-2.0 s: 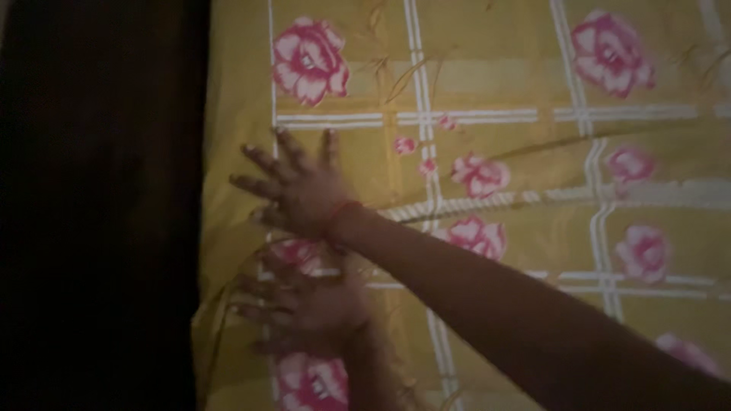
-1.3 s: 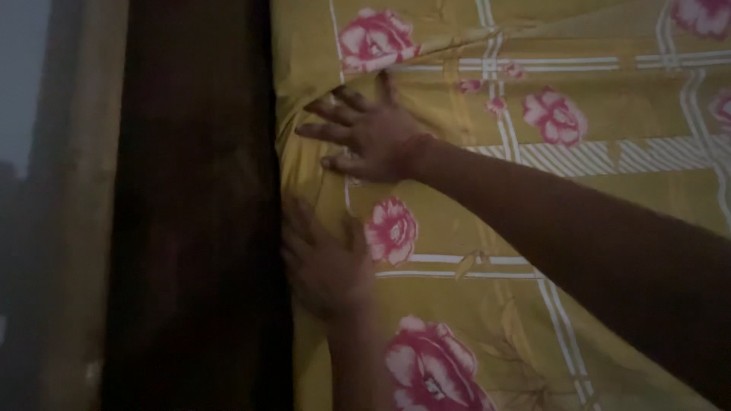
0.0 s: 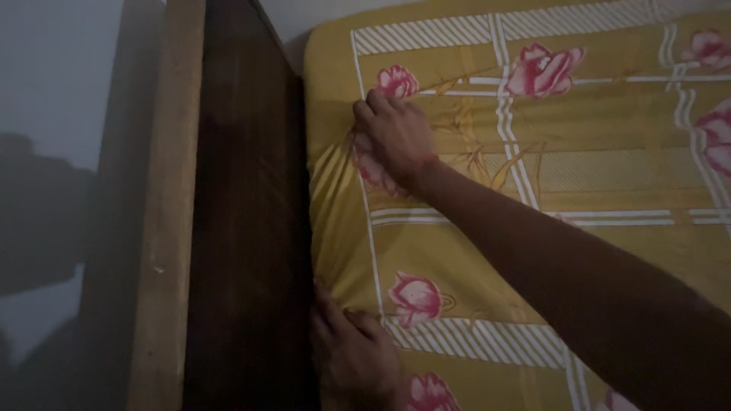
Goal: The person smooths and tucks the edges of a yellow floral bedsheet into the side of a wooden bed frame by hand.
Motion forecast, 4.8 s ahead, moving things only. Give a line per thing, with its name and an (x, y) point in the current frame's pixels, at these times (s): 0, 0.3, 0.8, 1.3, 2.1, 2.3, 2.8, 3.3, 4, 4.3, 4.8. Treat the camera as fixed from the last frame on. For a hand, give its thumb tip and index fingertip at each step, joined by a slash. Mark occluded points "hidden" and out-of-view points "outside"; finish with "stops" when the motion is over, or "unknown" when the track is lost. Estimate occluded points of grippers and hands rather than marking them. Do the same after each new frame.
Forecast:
yellow floral bedsheet: (531, 200) (545, 235) (579, 233) (585, 159) (676, 2) outside (675, 0) outside outside outside outside
left hand: (352, 311)/(316, 284) (336, 315)/(302, 291) (370, 303)/(339, 279) (337, 231)/(302, 205) outside outside outside outside outside outside outside
right hand: (361, 133)/(364, 114) (337, 182)/(329, 151) (330, 166)/(329, 147) (513, 82)/(516, 31) (499, 42)/outside (501, 36)/outside (484, 71)/(484, 27) outside outside outside outside

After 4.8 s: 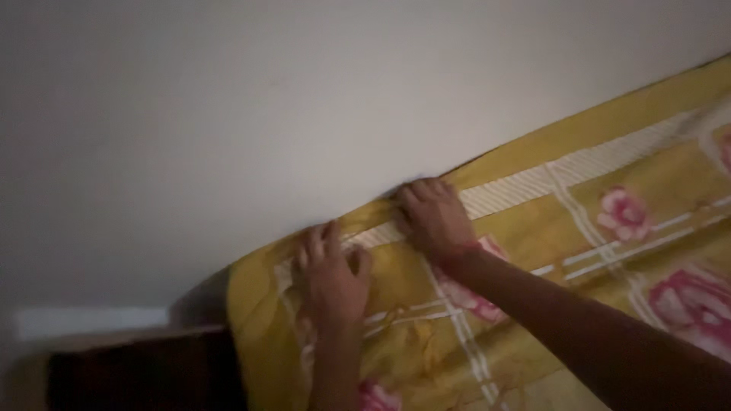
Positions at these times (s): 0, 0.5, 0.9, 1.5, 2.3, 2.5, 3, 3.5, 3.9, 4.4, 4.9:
yellow floral bedsheet: (560, 274) (525, 276) (590, 322) (650, 406) (563, 367) (591, 384) (704, 406) outside outside outside (683, 408)
left hand: (363, 244)/(328, 217) (294, 325)/(238, 305) (330, 331)/(269, 324) outside outside outside outside outside outside outside outside
right hand: (393, 215)/(398, 203) (396, 211)/(402, 199) (494, 400)/(494, 331) outside outside outside outside outside outside outside outside

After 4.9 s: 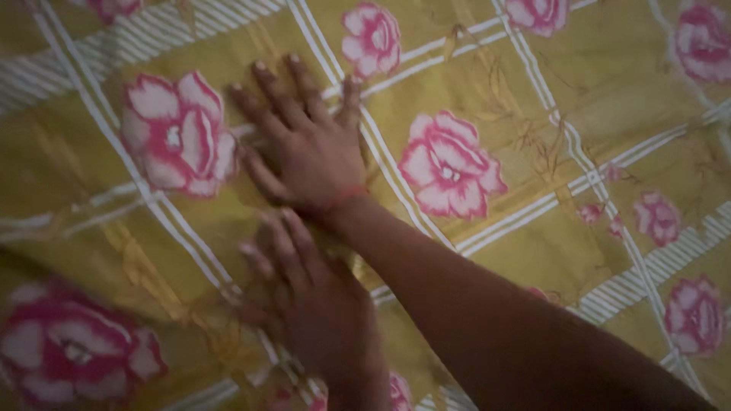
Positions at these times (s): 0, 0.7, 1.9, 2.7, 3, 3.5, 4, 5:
yellow floral bedsheet: (423, 205) (460, 207) outside stops
left hand: (325, 252)/(277, 216) (328, 192)/(288, 143) outside/(394, 391) unknown
right hand: (244, 152)/(234, 85) (385, 284)/(382, 226) outside unknown

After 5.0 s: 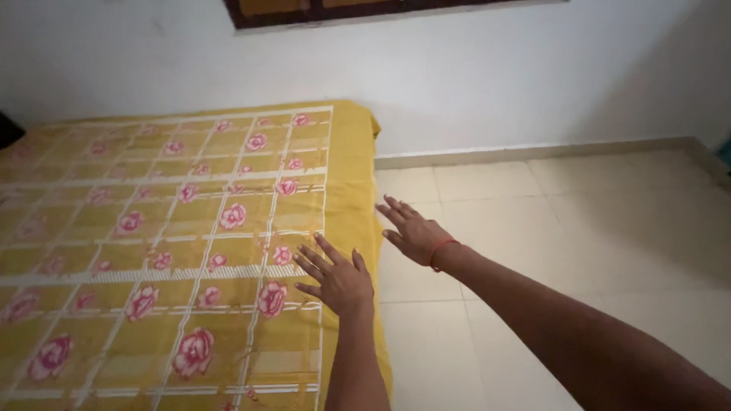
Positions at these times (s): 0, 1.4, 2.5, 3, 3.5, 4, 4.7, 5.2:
yellow floral bedsheet: (194, 251) (188, 231) (173, 249) (176, 248) (169, 246) (168, 244) (169, 247) (183, 224)
left hand: (357, 253)/(316, 237) (333, 186)/(313, 191) (326, 240)/(305, 235) (336, 272)/(313, 271) (330, 274)/(308, 268) (318, 238)/(300, 247) (313, 194)/(298, 190) (341, 154)/(329, 153)
right hand: (386, 234)/(380, 207) (333, 186)/(316, 181) (332, 225)/(309, 218) (342, 257)/(323, 260) (340, 253)/(322, 258) (319, 232)/(307, 233) (318, 186)/(307, 185) (340, 154)/(330, 152)

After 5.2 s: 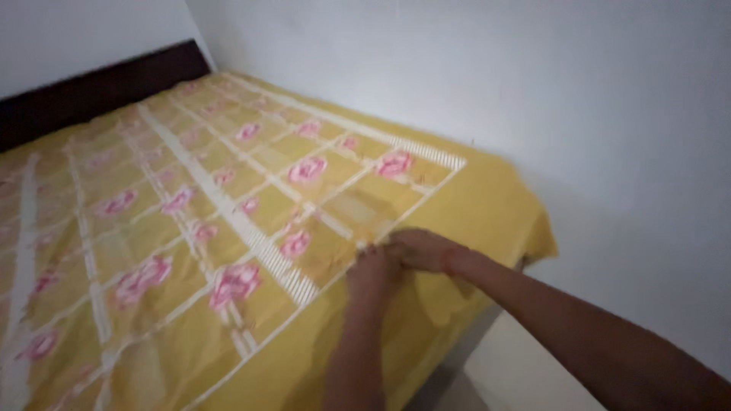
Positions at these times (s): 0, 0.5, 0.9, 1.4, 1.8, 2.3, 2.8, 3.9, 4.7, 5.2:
yellow floral bedsheet: (194, 234) (205, 220) (194, 228) (192, 222) (185, 227) (186, 234) (169, 249) (154, 287) (144, 291) (136, 290)
left hand: (398, 264)/(383, 248) (409, 280)/(390, 259) (387, 261)/(385, 261) (340, 274)/(343, 268) (312, 298)/(311, 296) (293, 308)/(292, 303) (229, 350)/(222, 349) (226, 358)/(191, 351) outside outside
right hand: (402, 260)/(389, 244) (411, 260)/(405, 250) (408, 253)/(407, 251) (358, 273)/(354, 266) (341, 288)/(340, 291) (329, 292)/(329, 291) (293, 314)/(291, 312) (234, 361)/(218, 335) (202, 391)/(186, 362) outside/(194, 374)

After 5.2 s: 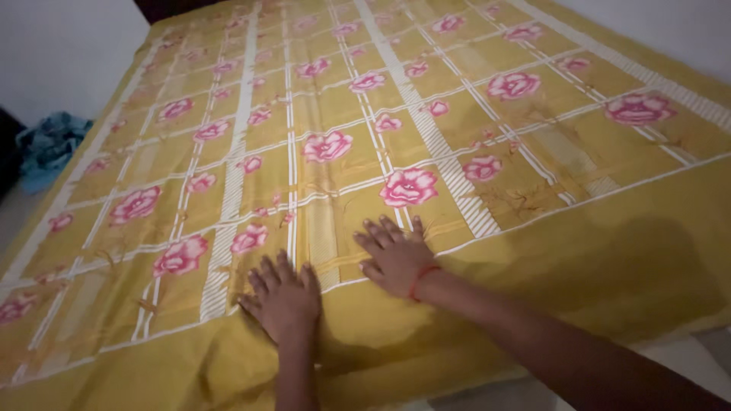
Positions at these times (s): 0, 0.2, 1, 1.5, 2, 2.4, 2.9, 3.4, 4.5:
yellow floral bedsheet: (337, 143) (335, 144) (315, 141) (324, 146) (291, 154) (284, 155) (262, 170) (246, 185) (237, 190)
left hand: (302, 264)/(273, 249) (303, 267)/(273, 253) (195, 314)/(184, 310) (173, 315)/(163, 317) (122, 338)/(117, 338) (101, 343)/(60, 350) (57, 375)/(39, 380) outside (25, 330)/outside
right hand: (364, 268)/(359, 233) (338, 265)/(333, 234) (288, 265)/(288, 261) (280, 285)/(280, 276) (220, 298)/(221, 293) (212, 262)/(234, 262) (178, 280)/(192, 260) (120, 328)/(124, 295) (95, 305)/(105, 293)

